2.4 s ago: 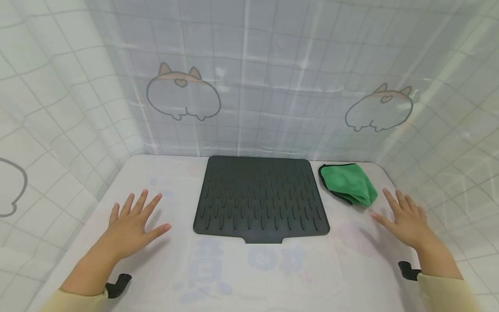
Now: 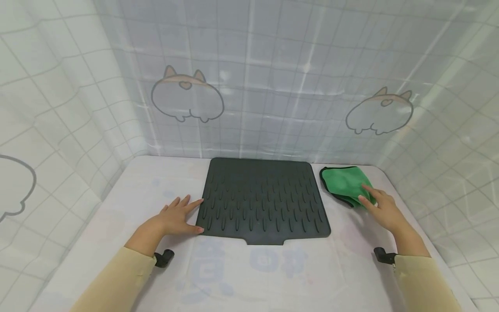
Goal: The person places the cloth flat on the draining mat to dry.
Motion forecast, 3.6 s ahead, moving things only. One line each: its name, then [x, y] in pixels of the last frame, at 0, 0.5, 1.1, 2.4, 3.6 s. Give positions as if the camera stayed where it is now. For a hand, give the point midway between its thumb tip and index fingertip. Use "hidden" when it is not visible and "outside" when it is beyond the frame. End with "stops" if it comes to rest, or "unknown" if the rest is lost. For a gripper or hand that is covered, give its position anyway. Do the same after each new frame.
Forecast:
right hand: [357, 191] [357, 192] [356, 194] [364, 173] unknown

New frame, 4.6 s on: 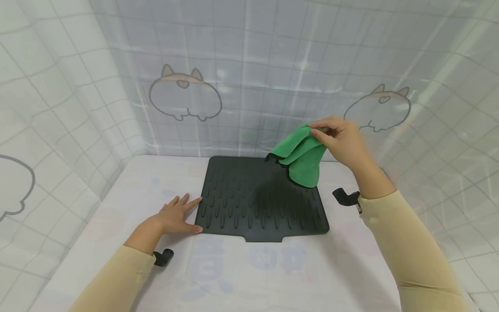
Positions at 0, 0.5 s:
green cloth with black trim: [301, 154] [283, 165]
right hand: [306, 129] [282, 141]

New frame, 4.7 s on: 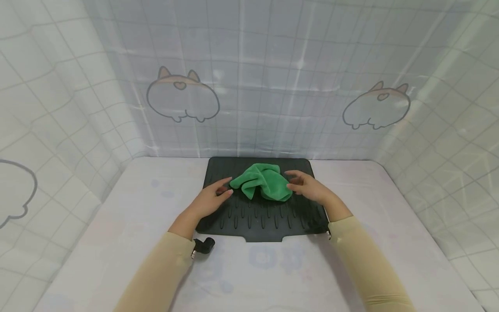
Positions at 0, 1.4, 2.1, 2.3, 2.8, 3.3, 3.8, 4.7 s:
green cloth with black trim: [262, 182] [261, 184] [260, 191] [260, 191] [260, 192] [263, 188] [263, 193] [262, 197]
left hand: [224, 185] [214, 173] [207, 191] [207, 194] [217, 203] [213, 188] [213, 190] [217, 209]
right hand: [280, 180] [290, 177] [303, 182] [305, 186] [297, 193] [299, 178] [300, 187] [295, 206]

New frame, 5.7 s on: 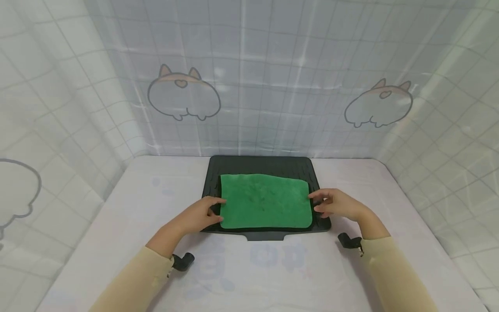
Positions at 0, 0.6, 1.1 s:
left hand: [217, 211] [211, 182] [215, 176]
right hand: [307, 205] [305, 183] [300, 179]

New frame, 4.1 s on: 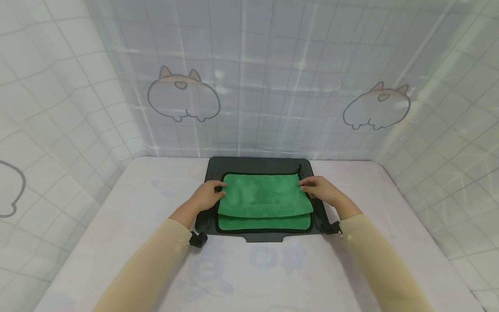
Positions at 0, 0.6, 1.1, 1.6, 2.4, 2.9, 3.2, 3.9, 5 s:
left hand: [219, 190] [218, 181] [217, 171] [217, 168] [218, 177] [218, 179] [219, 175] [222, 169] [239, 173]
right hand: [294, 187] [294, 179] [293, 169] [292, 166] [292, 173] [292, 174] [291, 170] [291, 165] [267, 171]

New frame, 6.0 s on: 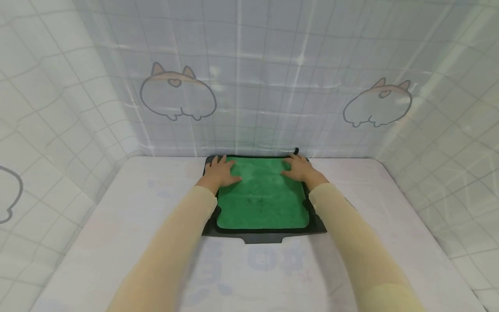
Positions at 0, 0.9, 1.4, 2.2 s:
right hand: [276, 166] [279, 169] [278, 187] [274, 215]

